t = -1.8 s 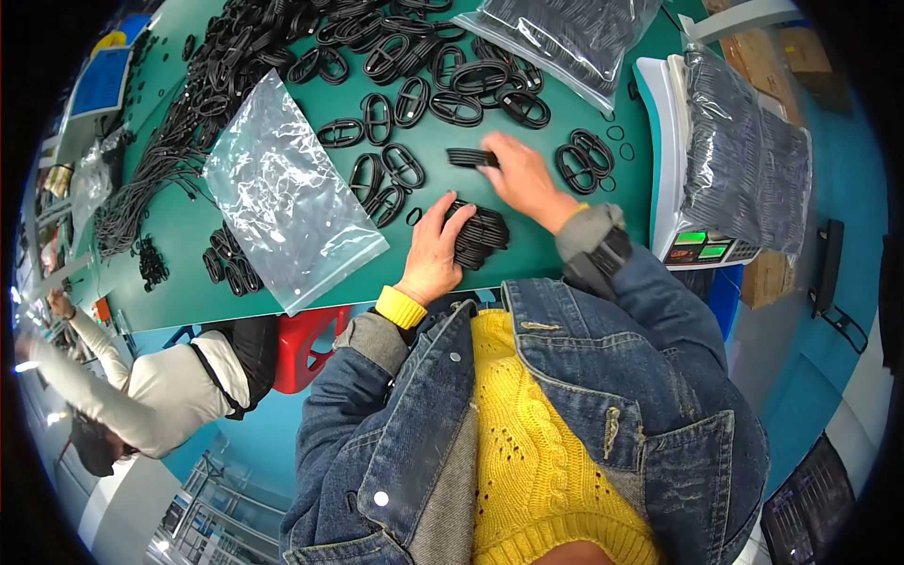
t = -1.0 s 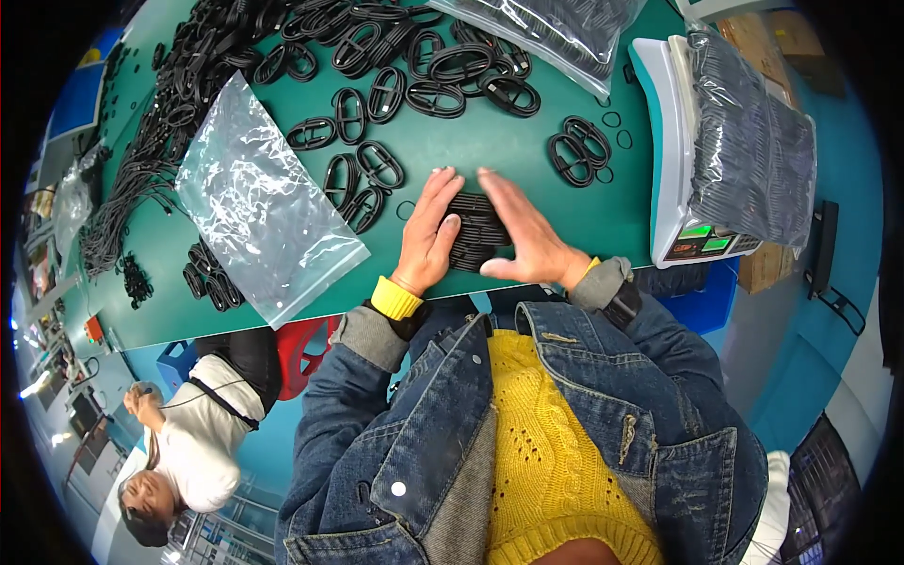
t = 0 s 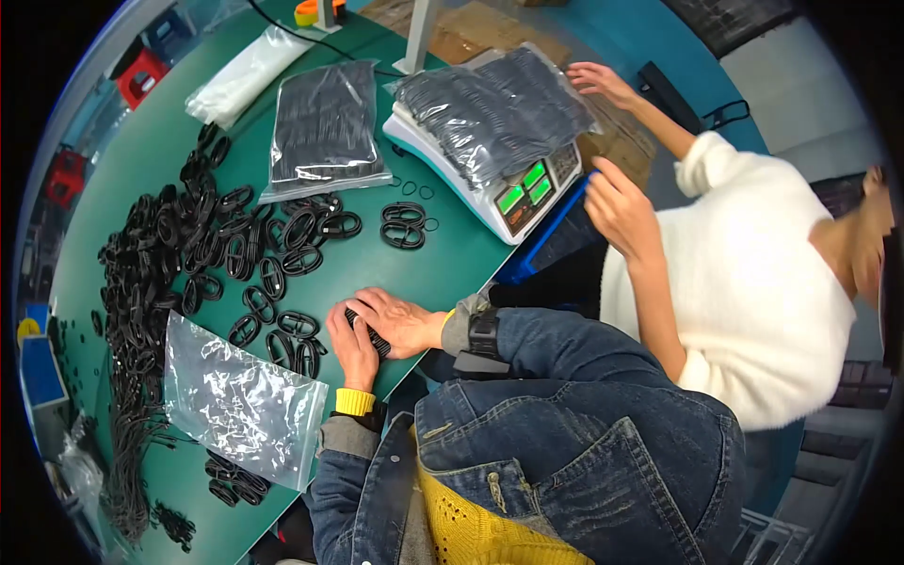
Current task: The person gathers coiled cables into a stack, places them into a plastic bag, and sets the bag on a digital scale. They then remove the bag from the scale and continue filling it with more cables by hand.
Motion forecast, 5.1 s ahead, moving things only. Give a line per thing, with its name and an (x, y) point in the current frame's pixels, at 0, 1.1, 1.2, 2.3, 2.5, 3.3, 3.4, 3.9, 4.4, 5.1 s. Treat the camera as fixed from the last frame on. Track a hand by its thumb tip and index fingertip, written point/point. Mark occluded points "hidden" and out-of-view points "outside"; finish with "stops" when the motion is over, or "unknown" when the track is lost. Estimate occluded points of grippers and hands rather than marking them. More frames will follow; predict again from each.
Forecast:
clear plastic zip bag: (243, 400) (233, 394) (233, 399) (281, 371) (307, 360) (348, 334) (366, 331) (412, 321) (401, 315) (382, 295)
large stack of coiled black cables: (367, 332) (367, 332) (367, 333) (342, 352) (328, 382) (357, 317) (387, 310) (432, 302) (400, 322) (366, 344)
left hand: (361, 320)/(343, 301) (305, 445)/(295, 439) (299, 442)/(291, 437) (377, 386)/(375, 378) (415, 384)/(415, 375) (391, 430)/(388, 407) (394, 425)/(394, 402) (335, 338)/(317, 305) (275, 350)/(269, 330) (375, 385)/(387, 366)
right hand: (381, 351)/(352, 302) (377, 344)/(364, 310) (378, 344)/(364, 309) (361, 370)/(338, 335) (344, 373)/(318, 342) (358, 341)/(362, 287) (381, 335)/(394, 281) (419, 327)/(446, 277) (386, 345)/(411, 292) (369, 360)/(363, 308)

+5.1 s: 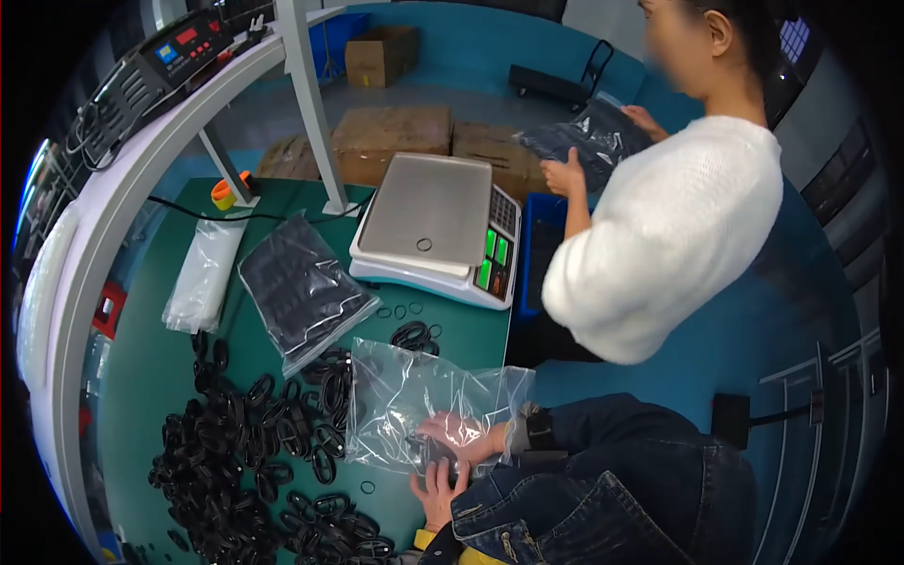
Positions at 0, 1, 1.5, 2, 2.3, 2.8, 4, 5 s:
clear plastic zip bag: (428, 410) (439, 465) (436, 455) (435, 452) (423, 462) (413, 469) (407, 457) (400, 454)
large stack of coiled black cables: (438, 455) (397, 469) (379, 464) (375, 459) (373, 467) (367, 478) (369, 464) (369, 460)
left hand: (465, 482)/(465, 462) (461, 502)/(431, 486) (409, 482)/(340, 484) (417, 480)/(350, 488) (435, 497)/(379, 500) (395, 489)/(347, 496) (395, 479)/(347, 486) (389, 477)/(346, 483)
right hand: (447, 465)/(418, 428) (417, 478)/(381, 446) (402, 486)/(374, 432) (404, 479)/(377, 428) (402, 477)/(379, 431) (389, 471)/(366, 451) (401, 511)/(368, 482) (394, 507)/(344, 502)

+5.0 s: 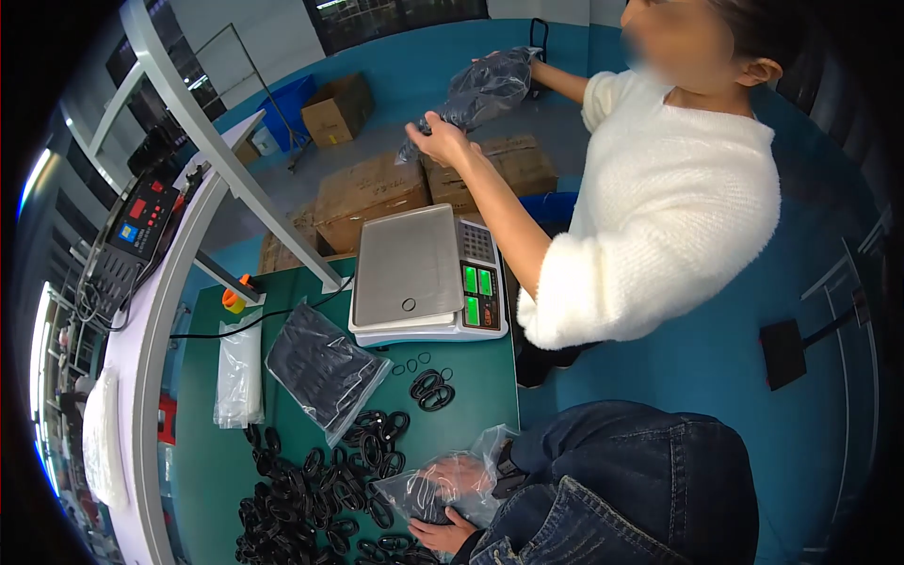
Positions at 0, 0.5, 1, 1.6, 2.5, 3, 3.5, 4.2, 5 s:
clear plastic zip bag: (449, 484) (451, 481) (453, 479) (455, 477) (457, 476) (460, 472) (461, 471) (461, 466) (469, 477)
right hand: (450, 532)/(408, 536) (464, 438)/(427, 467) (451, 492)/(429, 474) (457, 485)/(437, 472) (467, 481)/(442, 473) (487, 333)/(467, 312) (356, 98)/(356, 40) (523, 417)/(530, 415) (533, 450)/(527, 453)

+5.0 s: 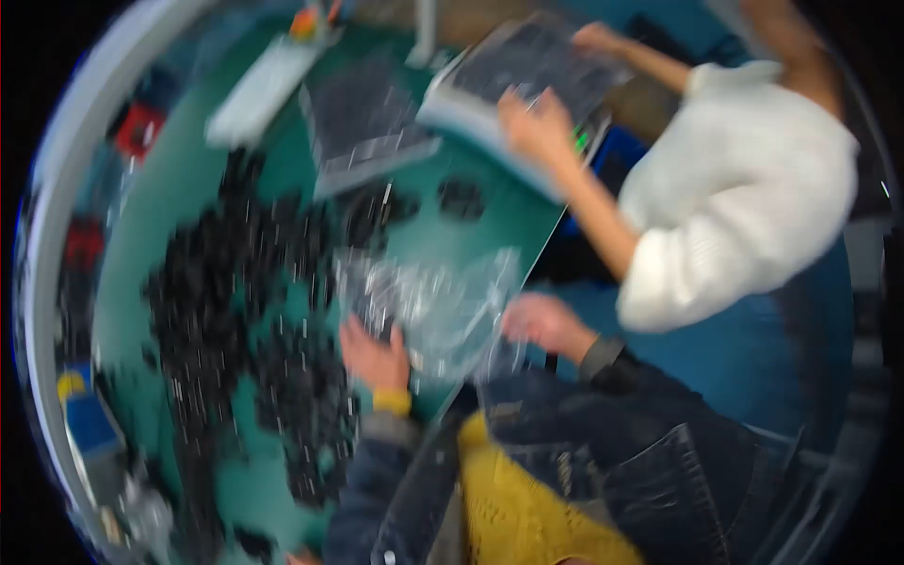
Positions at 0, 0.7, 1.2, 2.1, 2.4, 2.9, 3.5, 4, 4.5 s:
clear plastic zip bag: (428, 311) (426, 316) (433, 320) (414, 309) (413, 317) (432, 309) (421, 316) (451, 316) (451, 317)
large stack of coiled black cables: (371, 297) (369, 310) (369, 312) (369, 302) (368, 310) (373, 304) (366, 317) (394, 318) (384, 322)
left hand: (395, 326)/(349, 315) (402, 333)/(346, 326) (458, 389)/(420, 372) (446, 380)/(442, 369) (447, 385)/(445, 376) (453, 381)/(449, 372) (454, 389)/(450, 377) (488, 392)/(487, 381) (356, 293)/(335, 272)
right hand: (514, 322)/(505, 322) (439, 337)/(419, 318) (402, 345)/(390, 314) (394, 318)/(384, 293) (387, 320)/(387, 302) (405, 286)/(399, 262) (381, 289)/(378, 273) (410, 303)/(404, 284) (399, 300)/(395, 285)

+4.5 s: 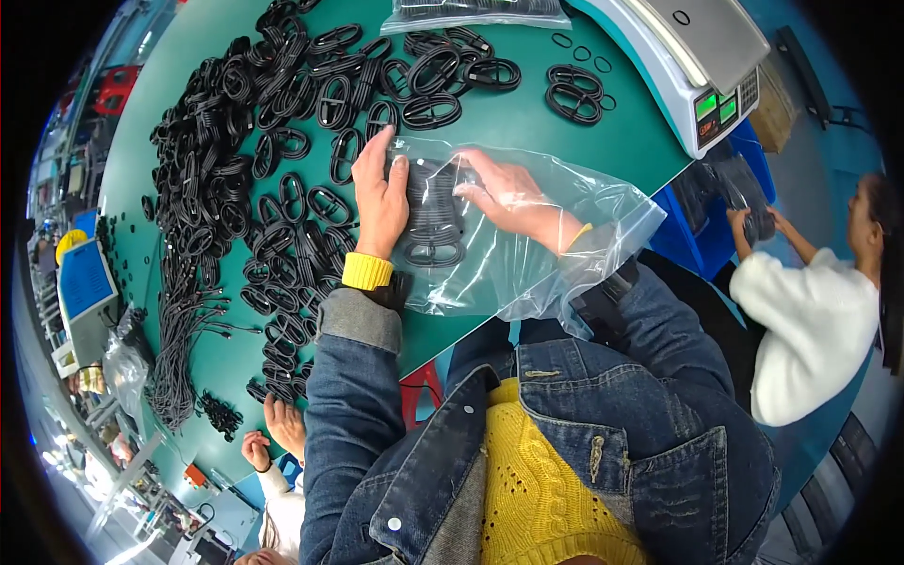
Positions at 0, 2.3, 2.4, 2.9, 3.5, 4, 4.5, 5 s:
clear plastic zip bag: (516, 233) (508, 241) (507, 239) (500, 234) (497, 237) (497, 242) (496, 249) (459, 241)
large stack of coiled black cables: (431, 209) (408, 218) (407, 216) (403, 214) (395, 218) (400, 211) (392, 207) (372, 215)
left hand: (406, 163)/(388, 130) (385, 190)/(367, 156) (386, 190)/(370, 153) (419, 263)/(369, 225) (416, 267)/(360, 239) (446, 302)/(400, 273) (409, 271)/(369, 251) (371, 268)/(356, 264)
right hand: (459, 189)/(459, 169) (442, 270)/(428, 222) (439, 265)/(429, 217) (432, 263)/(426, 213) (432, 267)/(423, 225) (431, 251)/(440, 216) (428, 236)/(429, 218) (414, 261)/(418, 241)

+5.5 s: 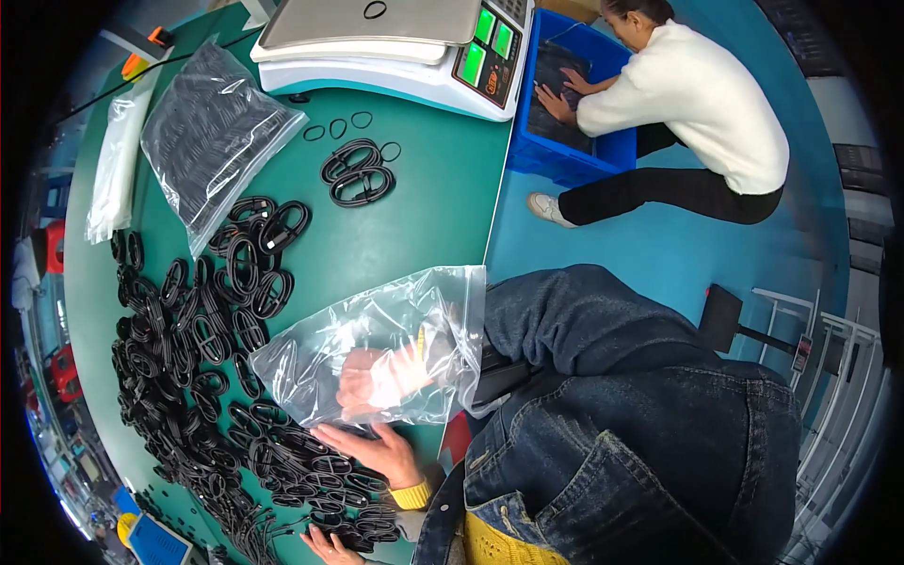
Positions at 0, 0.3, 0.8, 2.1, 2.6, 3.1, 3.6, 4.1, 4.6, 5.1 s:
clear plastic zip bag: (379, 350) (368, 356) (376, 359) (352, 379) stops
small bunch of coiled black cables: (357, 172) (357, 172) (357, 172) (378, 230) (353, 280) (332, 275) (330, 283) (340, 287) (339, 290) (312, 297)
coiled black cable: (284, 226) (284, 226) (284, 226) (284, 226) (284, 226) (294, 214) (323, 272) hidden hidden hidden
coiled black cable: (271, 294) (271, 294) (271, 294) (271, 294) (271, 294) (271, 294) (271, 294) (278, 300) (290, 271) hidden
left hand: (365, 419)/(335, 421) (376, 427)/(353, 425) (341, 413)/(308, 420) (388, 266)/(365, 264) (362, 296)/(337, 286) (313, 276)/(299, 271) (322, 277)/(296, 272) (328, 280)/(308, 281) (327, 287)/(312, 286) (304, 299)/(283, 294)
right hand: (355, 414)/(355, 398) (335, 411)/(336, 399) (469, 342)/(438, 345) (412, 234)/(384, 215) (375, 281)/(330, 262) (314, 208)/(283, 188) (345, 265)/(317, 267) (282, 304)/(276, 289) (299, 265)/(272, 259) (321, 313)/(292, 277)

